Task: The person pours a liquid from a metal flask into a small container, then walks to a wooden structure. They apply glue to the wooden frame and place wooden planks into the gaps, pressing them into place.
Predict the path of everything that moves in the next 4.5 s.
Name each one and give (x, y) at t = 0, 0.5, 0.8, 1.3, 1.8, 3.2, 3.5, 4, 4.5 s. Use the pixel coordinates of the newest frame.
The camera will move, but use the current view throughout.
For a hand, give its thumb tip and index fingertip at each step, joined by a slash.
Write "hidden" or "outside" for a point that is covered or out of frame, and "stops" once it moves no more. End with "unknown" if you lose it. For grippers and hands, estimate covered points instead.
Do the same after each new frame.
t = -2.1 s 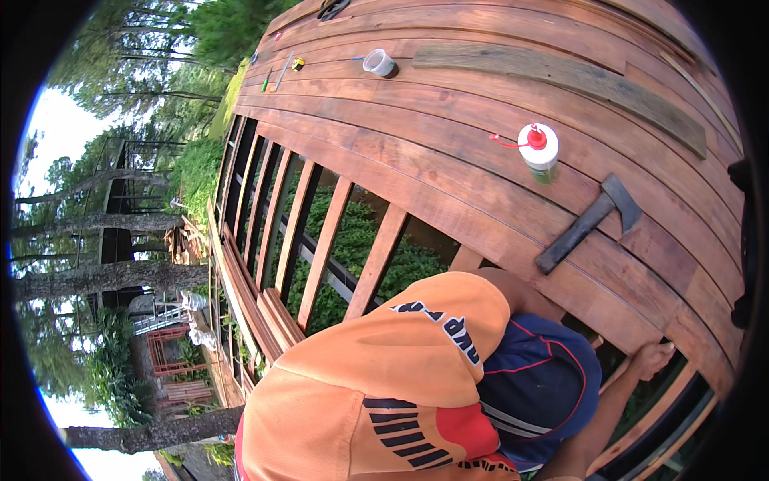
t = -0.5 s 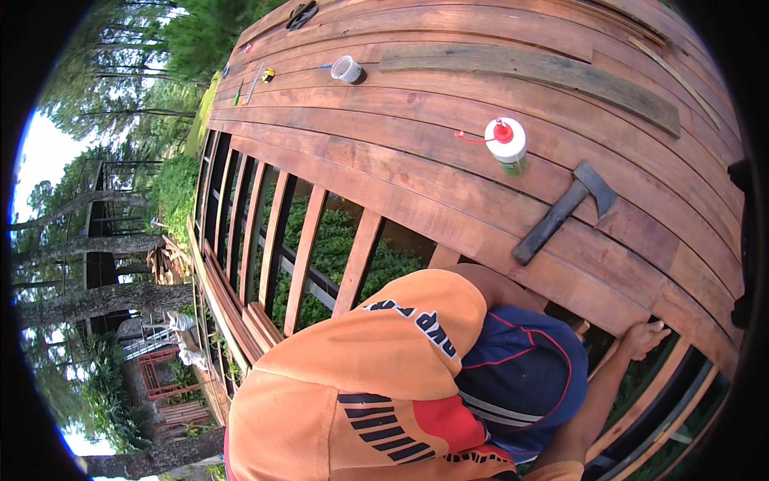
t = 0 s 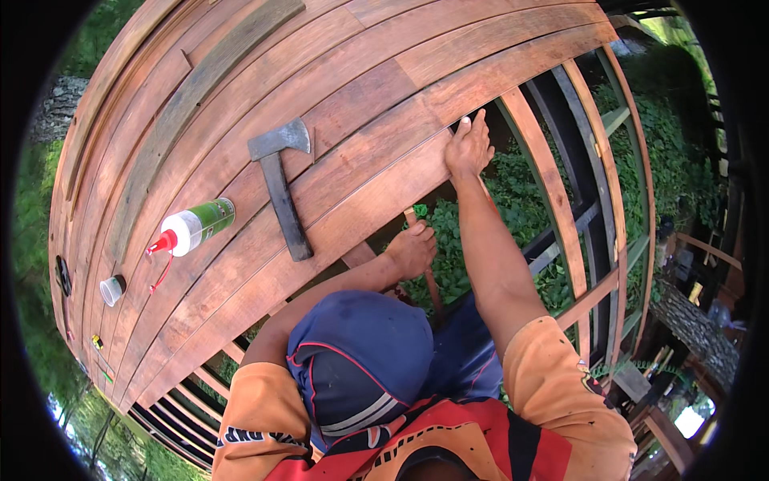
left hand: (424, 261)/(423, 252) (424, 260)/(424, 250) (424, 260)/(422, 251) (422, 266)/(419, 251) (417, 264)/(418, 252) (415, 259)/(416, 249) (416, 261)/(418, 249) (417, 259)/(421, 244) (420, 245)/(423, 237)

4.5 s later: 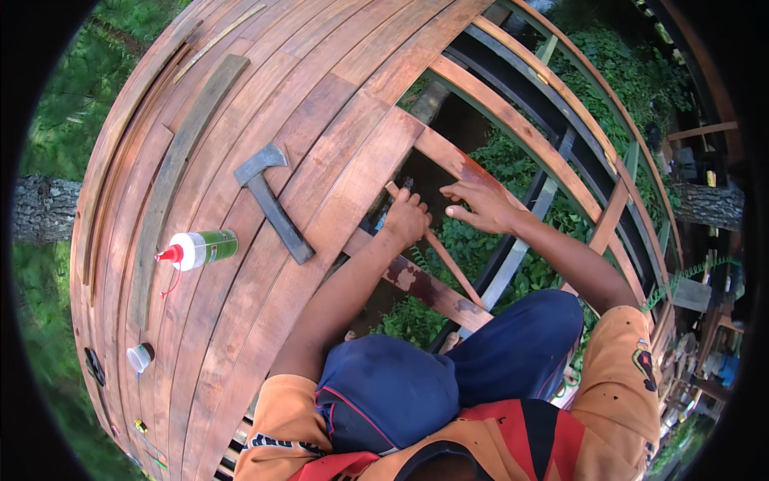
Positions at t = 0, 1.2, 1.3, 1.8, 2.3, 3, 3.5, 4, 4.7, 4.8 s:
short grooved wooden plank offcut: (435, 244) (440, 220) (440, 215) (357, 316) (236, 335) stops
long grooved wooden deck plank: (604, 228) (604, 228) (604, 228) (604, 228) (604, 228) (604, 228) (565, 328) (594, 291) (606, 235) (606, 224)
left hand: (419, 227)/(420, 220) (432, 216)/(433, 208) (434, 215)/(435, 208) (314, 355)/(294, 343) (318, 321)/(311, 311) (291, 304)/(323, 305) (452, 259)/(459, 290) (435, 217)/(433, 222) (247, 261)/(226, 277) (255, 261)/(231, 280)
right hand: (447, 210)/(445, 186) (443, 259)/(455, 239) (444, 259)/(457, 238) (568, 251)/(584, 215) (509, 297)/(527, 276) (512, 317)/(551, 314) (555, 329)/(546, 306) (554, 329)/(569, 320) (586, 244)/(589, 229) (584, 237)/(591, 220)

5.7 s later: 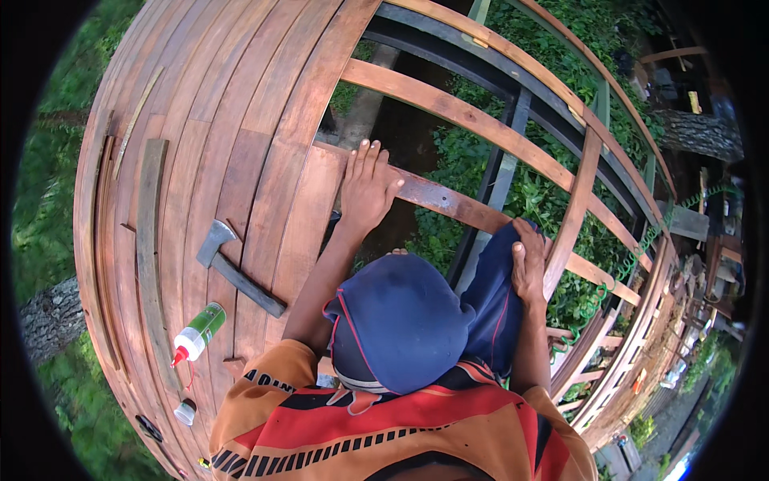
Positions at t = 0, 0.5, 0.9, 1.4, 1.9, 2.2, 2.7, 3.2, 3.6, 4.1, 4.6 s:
white and green glue bottle with red nozzle: (199, 333) (199, 333) (199, 333) (199, 333) (199, 333) (194, 331) (375, 194) (574, 162) (443, 137) (355, 87) (348, 87)
left hand: (400, 181)/(384, 153) (493, 221)/(496, 181) (360, 245)/(393, 234) (403, 375)/(345, 257) (248, 344)/(225, 359) (189, 312)/(183, 322) (335, 181)/(346, 160) (312, 174)/(309, 156) (260, 124)/(227, 122) unknown
right hand: (516, 244)/(518, 222) (538, 279)/(549, 256) (536, 269)/(540, 254) (504, 232)/(528, 219) (526, 198)/(529, 193) (531, 205)/(533, 200) (417, 227)/(419, 189) (634, 184)/(600, 145) (446, 101)/(441, 102) (368, 52)/(365, 53) (365, 49)/(361, 51)

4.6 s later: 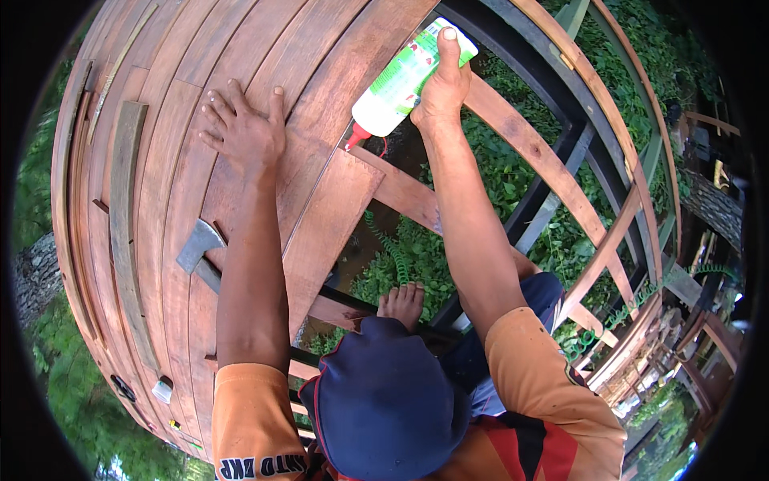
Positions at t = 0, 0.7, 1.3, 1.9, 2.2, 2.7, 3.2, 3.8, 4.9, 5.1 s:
white and green glue bottle with red nozzle: (408, 79) (420, 86) (446, 102) (422, 87) (433, 98) (497, 115) (475, 4) (476, 5) (534, 127) (548, 156)
right hand: (449, 34)/(434, 29) (464, 43)/(432, 46) (478, 56)/(445, 60) (429, 58)/(416, 38) (440, 76)/(433, 51) (484, 106)/(502, 72) outside outside (555, 132)/(550, 122) (584, 175)/(563, 156)

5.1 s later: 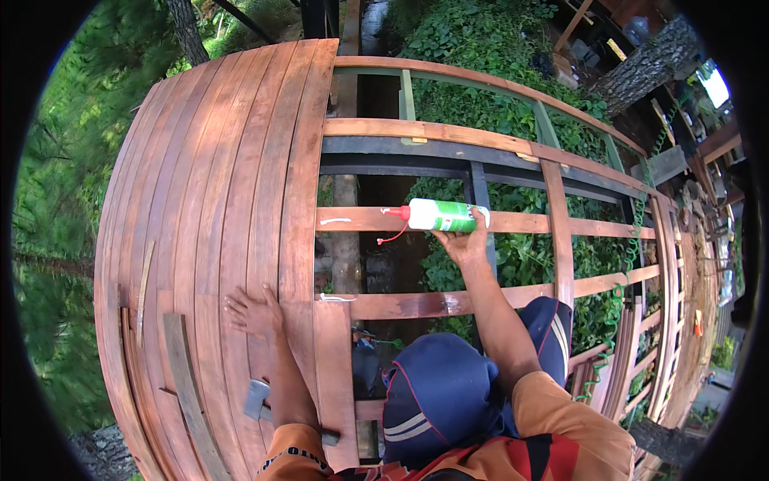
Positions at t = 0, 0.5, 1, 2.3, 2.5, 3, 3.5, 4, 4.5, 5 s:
white and green glue bottle with red nozzle: (442, 216) hidden hidden (469, 121) (466, 122) (377, 91) (351, 94) (355, 93) (367, 96) (347, 104)
left hand: (265, 286)/(234, 289) (269, 285)/(231, 290) (263, 292)/(230, 291) (304, 199)/(280, 175) (294, 200)/(281, 176) (433, 230)/(393, 202) (436, 234)/(398, 204) (438, 231)/(398, 205) (436, 232)/(397, 205) (368, 211)/(352, 199)
right hand: (475, 204)/(459, 205) (598, 16)/(570, 7) (541, 2)/outside (497, 113)/(476, 114) (493, 114)/(474, 116) (379, 86)/(383, 79) (346, 91)/(353, 80) (347, 92)/(353, 82) (359, 97)/(364, 86) (343, 108)/(339, 92)

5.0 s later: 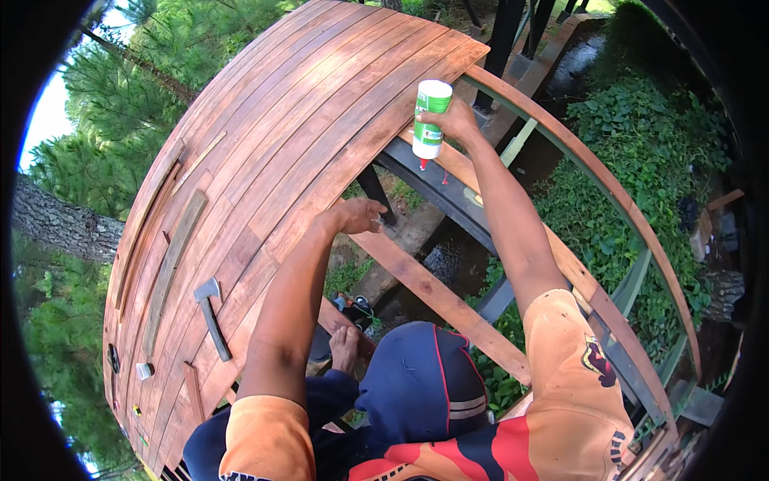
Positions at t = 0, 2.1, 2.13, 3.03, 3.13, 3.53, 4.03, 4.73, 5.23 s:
white and green glue bottle with red nozzle: (430, 120) (501, 56) (501, 57) (504, 56) (507, 56) (504, 53) (426, 80) (341, 94) (354, 105)
long grooved wooden deck plank: (554, 319) (554, 319) (554, 319) (554, 319) (554, 319) (554, 319) (554, 319) (447, 468) outside
left hand: (378, 232)/(381, 210) (272, 364)/(326, 349) (271, 364)/(326, 349) (272, 396)/(327, 374) (283, 402)/(340, 381) (302, 395)/(353, 376) (347, 407)/(359, 398) (436, 459)/(448, 479) (407, 474)/outside
right hand: (420, 122)/(433, 103) (492, 52)/(516, 51) (493, 52)/(514, 51) (496, 52)/(507, 50) (499, 53)/(510, 50) (497, 52)/(511, 47) (422, 81)/(408, 88) (347, 100)/(335, 114) (350, 102)/(328, 115)

